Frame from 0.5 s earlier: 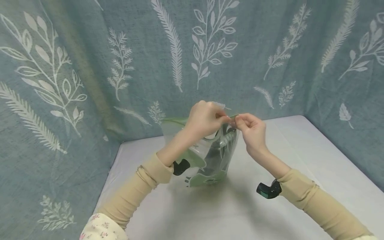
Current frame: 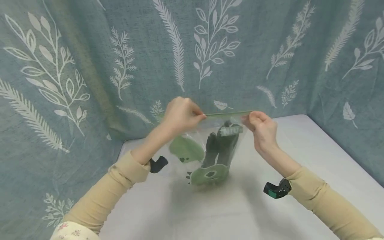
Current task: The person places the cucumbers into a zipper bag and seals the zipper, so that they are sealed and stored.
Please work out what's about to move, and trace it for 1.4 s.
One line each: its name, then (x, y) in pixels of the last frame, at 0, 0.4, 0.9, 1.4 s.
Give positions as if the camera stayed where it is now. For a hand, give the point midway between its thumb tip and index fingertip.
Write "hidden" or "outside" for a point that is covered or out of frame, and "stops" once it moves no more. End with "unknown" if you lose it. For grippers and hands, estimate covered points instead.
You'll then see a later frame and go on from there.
left hand: (198, 118) (163, 116) (156, 115) unknown
right hand: (237, 116) (242, 118) (234, 124) (220, 147)

